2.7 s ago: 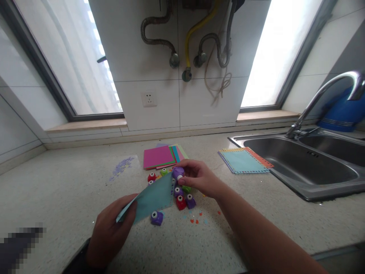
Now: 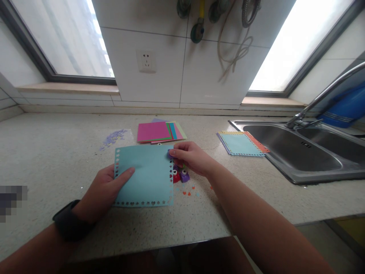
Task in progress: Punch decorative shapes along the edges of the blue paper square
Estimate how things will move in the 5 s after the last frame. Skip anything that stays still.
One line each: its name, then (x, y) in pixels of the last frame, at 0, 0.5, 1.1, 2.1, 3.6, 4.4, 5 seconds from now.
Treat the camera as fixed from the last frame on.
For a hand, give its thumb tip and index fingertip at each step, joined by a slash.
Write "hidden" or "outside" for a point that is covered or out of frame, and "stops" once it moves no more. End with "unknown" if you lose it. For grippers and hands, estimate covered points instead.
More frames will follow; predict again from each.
light blue paper square: (144, 176) (144, 176) (144, 176) (145, 177) (144, 175) (136, 167) (108, 146)
purple craft punch: (171, 154) (171, 154) (171, 154) (172, 154) hidden (190, 149) (188, 146)
left hand: (136, 169)/(137, 167) (137, 169)/(138, 166) (136, 169)/(137, 167) (137, 168)/(138, 166) (136, 168)/(137, 166) (128, 163)/(128, 162) (96, 147)/(98, 145)
right hand: (169, 153)/(176, 159) (169, 153)/(178, 160) (169, 152)/(178, 160) (168, 153)/(179, 159) (169, 163)/(169, 163) (176, 149)/(174, 148) (180, 144)/(175, 143)

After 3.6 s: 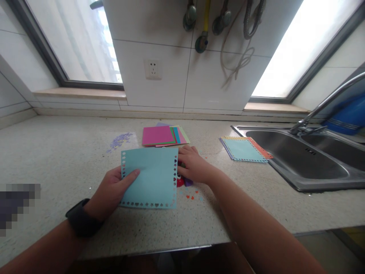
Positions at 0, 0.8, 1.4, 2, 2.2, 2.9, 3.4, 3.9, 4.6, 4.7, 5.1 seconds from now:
light blue paper square: (149, 178) (142, 169) (116, 149) (119, 154) (125, 156) (120, 191) (122, 193) (123, 171) (143, 201) stops
purple craft punch: hidden (171, 161) (171, 161) (171, 161) (174, 158) (184, 145) (187, 139) (183, 150) (179, 161) stops
left hand: (142, 171)/(142, 169) (135, 166)/(134, 165) (105, 150)/(107, 148) (107, 156)/(108, 154) (111, 161)/(111, 159) (103, 198)/(119, 183) (109, 193)/(123, 181) (104, 172)/(113, 167) (131, 186)/(137, 188) (131, 186)/(137, 188) (130, 186)/(133, 188)
right hand: (174, 167)/(174, 166) (180, 153)/(178, 152) (184, 149)/(179, 148) (178, 154)/(175, 151) (171, 159)/(170, 155) (185, 141)/(184, 146) (183, 151)/(181, 137) (181, 158)/(183, 143) (179, 160)/(181, 163) stops

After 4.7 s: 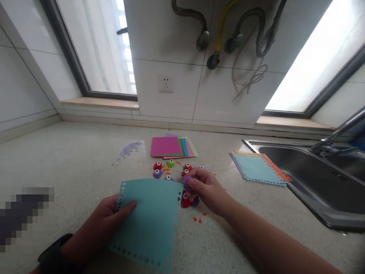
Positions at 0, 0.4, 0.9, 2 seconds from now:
right hand: (186, 179)/(188, 182) (187, 181)/(189, 182) (183, 182)/(184, 186) (183, 185)/(183, 189)

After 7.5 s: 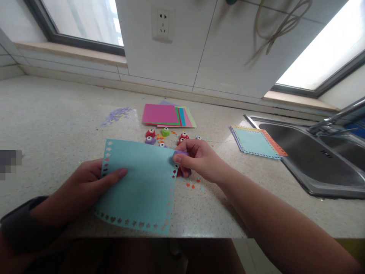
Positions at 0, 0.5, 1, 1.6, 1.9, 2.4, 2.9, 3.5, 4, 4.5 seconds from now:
light blue paper square: hidden (141, 184) (140, 186) (138, 202) (140, 210) (160, 179) (165, 148) (170, 123) (156, 134) (152, 143)
purple craft punch: (179, 157) (190, 145) (197, 141) hidden hidden hidden hidden hidden hidden hidden
right hand: (171, 158)/(178, 160) (187, 139)/(187, 146) (185, 139)/(185, 142) (184, 141)/(182, 140) (180, 148)/(175, 148) (182, 161)/(194, 166) (192, 140)/(191, 146) (179, 145)/(180, 140) (169, 157)/(167, 150) (167, 161)/(163, 155)

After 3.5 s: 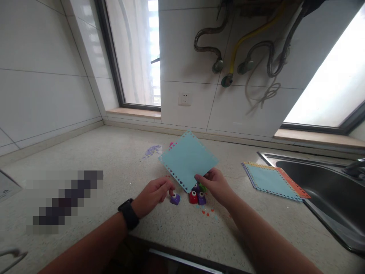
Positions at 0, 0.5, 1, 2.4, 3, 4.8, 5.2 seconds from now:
light blue paper square: (189, 161) (180, 168) (177, 174) (172, 172) (166, 169) stops
green craft punch: (202, 183) (202, 183) (202, 183) (202, 183) (204, 184) (199, 173) (191, 182)
left hand: (172, 181)/(174, 191) (173, 183)/(171, 197) (174, 190)/(168, 200) (173, 188)/(161, 204) (171, 183)/(160, 200) (176, 190)/(166, 203) (175, 191)/(163, 203)
right hand: (195, 176)/(195, 173) (188, 185)/(186, 180) (187, 188)/(184, 183) (198, 179)/(196, 179) (202, 182)/(206, 182) (196, 182)/(198, 170) (189, 186)/(191, 183)

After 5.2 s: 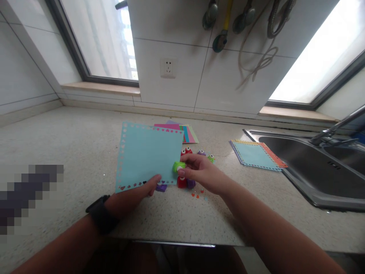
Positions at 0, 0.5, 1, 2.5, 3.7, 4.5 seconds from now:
green craft punch: (179, 168) (175, 174) (173, 176) (172, 176) (181, 167) (195, 157)
left hand: (160, 178)/(147, 193) (159, 175)/(145, 193) (158, 173)/(145, 194) (158, 173)/(144, 196) (158, 173)/(143, 197) (153, 171)/(148, 189)
right hand: (177, 172)/(179, 168) (173, 176)/(176, 178) (171, 177)/(177, 180) (169, 180)/(178, 182) (178, 167)/(183, 169) (192, 154)/(194, 156)

